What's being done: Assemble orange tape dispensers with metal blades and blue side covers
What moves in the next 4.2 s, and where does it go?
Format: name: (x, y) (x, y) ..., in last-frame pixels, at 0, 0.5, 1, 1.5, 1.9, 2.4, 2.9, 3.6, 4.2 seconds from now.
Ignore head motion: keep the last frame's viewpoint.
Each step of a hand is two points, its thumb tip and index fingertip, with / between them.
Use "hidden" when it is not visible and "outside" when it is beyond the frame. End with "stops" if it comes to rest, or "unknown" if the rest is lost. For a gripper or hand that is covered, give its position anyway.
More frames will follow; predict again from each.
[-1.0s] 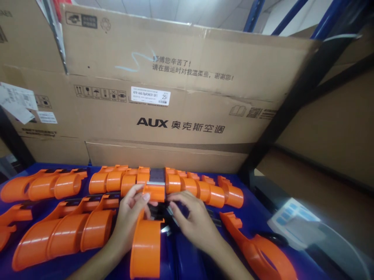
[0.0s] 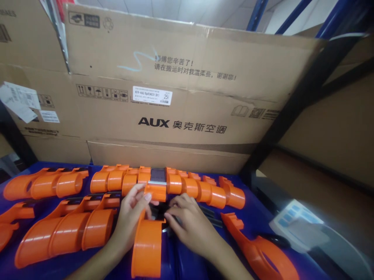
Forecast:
orange tape dispenser body: (148, 232) (156, 234) (161, 241) (163, 243) (157, 243) (155, 243) (157, 241) (158, 238) (158, 241)
metal blade: (157, 183) (161, 187) (166, 192) (165, 195) (162, 192) stops
black roller: hidden (184, 187) (169, 198) (166, 201) (162, 198) stops
small blue side cover: hidden hidden hidden hidden hidden hidden (180, 198) (171, 201) (171, 201)
left hand: (151, 191)/(148, 185) (156, 196)/(154, 188) (162, 205)/(159, 192) (168, 211)/(167, 199) (164, 207)/(164, 198) (163, 205)/(162, 198) stops
right hand: (167, 214)/(166, 220) (188, 193)/(187, 183) (176, 204)/(173, 196) (176, 209)/(169, 196) (188, 197)/(188, 201) (190, 211)/(195, 209) (179, 197)/(181, 205) (173, 206)/(174, 208) (173, 212)/(177, 216)

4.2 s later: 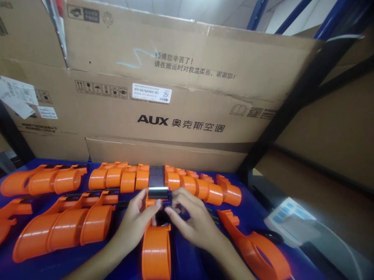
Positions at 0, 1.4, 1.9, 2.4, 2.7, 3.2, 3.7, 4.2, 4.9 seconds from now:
orange tape dispenser body: (156, 237) (149, 237) (143, 224) (149, 237) (149, 238) (150, 231) (170, 214) (169, 216) (165, 216)
small blue side cover: (169, 198) (157, 201) (138, 183) (150, 198) (148, 198) (146, 193) (154, 202) (155, 205) (155, 212)
large curved blue cover: hidden (185, 250) (185, 250) (181, 226) (177, 219) (180, 206) (182, 199) (179, 203) (177, 206)
left hand: (162, 199)/(161, 197) (158, 200)/(165, 190) (141, 182)/(156, 184) (150, 198)/(164, 193) (149, 196)/(165, 195) (148, 192)/(161, 194) (160, 205)/(154, 186) (162, 207)/(157, 185) (157, 221)/(150, 183)
right hand: (171, 208)/(175, 213) (181, 193)/(173, 196) (191, 229)/(185, 226) (186, 199)/(187, 200) (183, 193)/(181, 187) (184, 188)/(185, 188) (176, 204)/(174, 190) (172, 206)/(170, 193) (170, 217)/(170, 187)

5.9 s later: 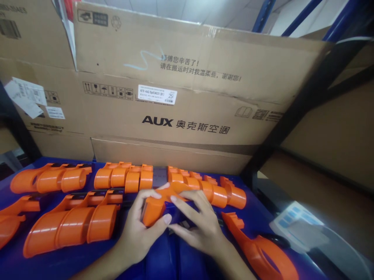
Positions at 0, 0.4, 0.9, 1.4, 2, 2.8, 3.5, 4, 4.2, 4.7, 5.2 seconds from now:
orange tape dispenser body: (162, 201) (162, 201) (183, 212) (173, 200) (69, 158) (87, 167) (87, 165) (85, 167) (85, 170) (81, 174) (86, 179)
orange tape dispenser body: (103, 177) (103, 177) (103, 177) (103, 177) (103, 177) (103, 177) (103, 177) (103, 177) (103, 177) (103, 177) (106, 162)
black roller: hidden hidden (184, 188) (201, 174) hidden hidden hidden hidden hidden hidden hidden
large curved blue cover: (174, 212) (173, 213) (180, 201) (186, 189) hidden hidden hidden hidden hidden hidden hidden
left hand: (165, 213)/(159, 198) (164, 213)/(158, 198) (178, 242)/(165, 186) (166, 222)/(161, 193) (75, 157)/(65, 149) (96, 169)/(87, 159) (93, 173)/(87, 160) (90, 174)/(82, 164) (93, 175)/(83, 164) (102, 182)/(107, 164) (101, 174)/(113, 152)
right hand: (172, 220)/(173, 197) (171, 220)/(170, 197) (202, 212)/(189, 184) (196, 197)/(180, 183) (200, 191)/(177, 189) (203, 191)/(176, 195) (200, 192)/(174, 198) (199, 194)/(172, 201) stops

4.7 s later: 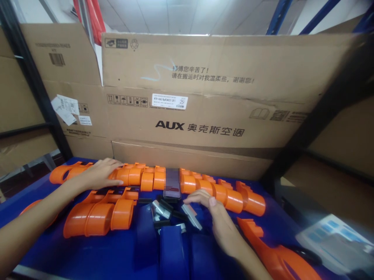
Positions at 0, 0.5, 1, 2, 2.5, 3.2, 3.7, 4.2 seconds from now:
orange tape dispenser body: (123, 175) (125, 163) (187, 220) (149, 193) (153, 194) (153, 196) (154, 197) (157, 200)
left hand: (121, 180)/(124, 165) (121, 173)/(130, 154) (178, 246)/(203, 220) (143, 173)/(153, 184) (150, 175)/(153, 186) (151, 174)/(155, 184) (150, 174)/(155, 186) (155, 177)/(159, 189)
right hand: (212, 195)/(185, 201) (210, 195)/(186, 201) (204, 186)/(195, 183) (170, 221)/(156, 216) (169, 220)/(156, 214) (175, 209)/(168, 208) (177, 218)/(171, 216) (180, 211)/(176, 213)

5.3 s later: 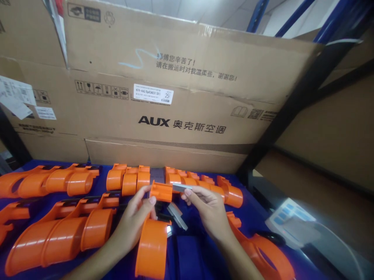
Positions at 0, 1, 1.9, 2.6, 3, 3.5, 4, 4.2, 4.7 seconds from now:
orange tape dispenser body: (153, 233) (154, 231) (138, 225) (147, 233) (150, 233) (157, 235) (165, 244) (165, 244) (152, 245)
metal blade: (182, 186) (171, 183) (153, 179) (159, 184) (159, 183) (160, 185) (166, 192) (166, 192) (160, 190)
black roller: hidden hidden hidden hidden hidden (179, 189) (171, 197) (170, 198) (159, 196)
left hand: (157, 194)/(158, 191) (153, 191)/(156, 189) (144, 184)/(142, 204) (152, 190)/(151, 203) (152, 190)/(153, 196) (156, 195)/(156, 190) (166, 207)/(165, 194) (167, 209)/(164, 196) (159, 206)/(158, 203)
right hand: (184, 190)/(183, 193) (185, 191)/(179, 183) (174, 209)/(173, 211) (170, 215)/(169, 213) (171, 214)/(170, 212) (183, 195)/(182, 188) (180, 203)/(175, 195) (178, 204)/(172, 196) (193, 204)/(192, 207)

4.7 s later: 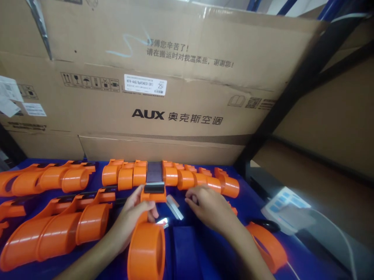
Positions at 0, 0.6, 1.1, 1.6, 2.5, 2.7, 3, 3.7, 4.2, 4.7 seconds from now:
orange tape dispenser body: (147, 236) (149, 236) (149, 237) (150, 236) (149, 233) (151, 234) (151, 234) (157, 244) (147, 238) (139, 222)
small blue side cover: hidden hidden (176, 192) (173, 191) (167, 195) (167, 195) (167, 195) (170, 209) (157, 197) (134, 179)
left hand: (155, 199)/(154, 196) (156, 198)/(155, 194) (158, 198)/(158, 194) (156, 196)/(155, 194) (156, 197)/(156, 191) (157, 195)/(157, 190) (157, 196)/(157, 192) (172, 222)/(173, 192) (158, 195)/(165, 193) (135, 178)/(154, 187)
right hand: (189, 196)/(188, 199) (196, 200)/(192, 204) (179, 191)/(181, 193) (174, 191)/(179, 194) (169, 200)/(173, 208) (168, 200)/(170, 206) (166, 203)/(171, 209) (172, 199)/(166, 184) (175, 190)/(167, 183) (166, 218)/(161, 222)

